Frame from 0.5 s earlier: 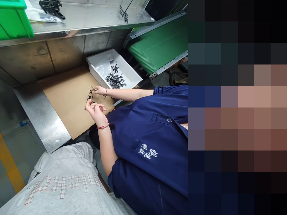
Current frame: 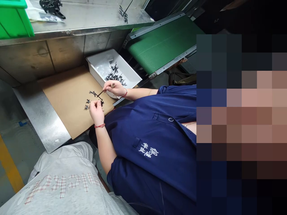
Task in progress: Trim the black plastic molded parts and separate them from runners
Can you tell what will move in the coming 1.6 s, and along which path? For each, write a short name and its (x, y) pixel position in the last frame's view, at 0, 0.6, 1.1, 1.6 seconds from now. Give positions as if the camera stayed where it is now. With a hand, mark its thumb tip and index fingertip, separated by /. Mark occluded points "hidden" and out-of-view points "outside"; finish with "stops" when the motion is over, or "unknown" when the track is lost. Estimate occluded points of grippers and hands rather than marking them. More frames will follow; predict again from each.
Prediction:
right hand: (102, 87)/(102, 88) (116, 103)/(106, 95) (118, 104)/(109, 93) (116, 96)/(110, 92)

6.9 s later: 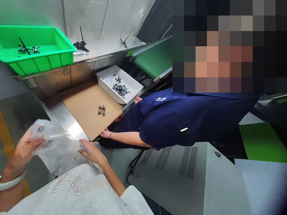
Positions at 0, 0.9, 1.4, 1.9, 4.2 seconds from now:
clear plastic bag: (58, 148) (50, 156) (72, 143) (66, 144) (61, 110)
right hand: (79, 153)/(78, 143) (102, 155)/(104, 156) (100, 138)/(101, 134) (104, 131)/(105, 130) (66, 138)/(65, 134)

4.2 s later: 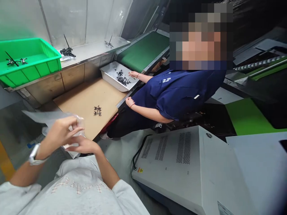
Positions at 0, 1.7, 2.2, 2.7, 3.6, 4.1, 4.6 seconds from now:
clear plastic bag: (56, 124) (86, 132) (79, 133) (88, 121) (92, 110) (91, 115) (83, 127)
left hand: (85, 132)/(76, 132) (23, 130)/(14, 132) (64, 124)/(64, 125) (63, 108)/(64, 107) unknown
right hand: (65, 153)/(64, 148) (71, 148)/(72, 128) (72, 149)/(73, 129) (100, 120)/(92, 124) (118, 62)/(120, 71) (130, 66)/(125, 77) (93, 127)/(88, 128)

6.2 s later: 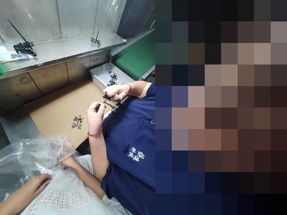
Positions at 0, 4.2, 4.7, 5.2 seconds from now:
clear plastic bag: (34, 161) (28, 170) stops
left hand: (104, 102)/(104, 101) (107, 99)/(107, 105) (100, 101)/(100, 105) (101, 99)/(102, 104)
right hand: (107, 81)/(115, 92) (60, 158)/(57, 165) (58, 161)/(61, 161) (58, 161)/(65, 158)

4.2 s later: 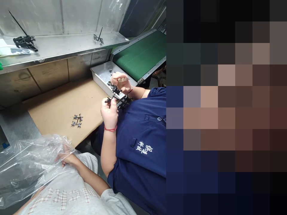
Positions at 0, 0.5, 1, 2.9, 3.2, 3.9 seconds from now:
clear plastic bag: (32, 167) (32, 167) (33, 168) (31, 169) (30, 168) (26, 172)
left hand: (115, 97)/(113, 102) (107, 98)/(106, 103) (108, 97)/(108, 102) (103, 103)/(104, 106) unknown
right hand: (63, 154)/(61, 162) (62, 157)/(64, 158) (61, 158)/(69, 155) (54, 161)/(54, 151) (55, 159)/(58, 146) (57, 160)/(56, 161)

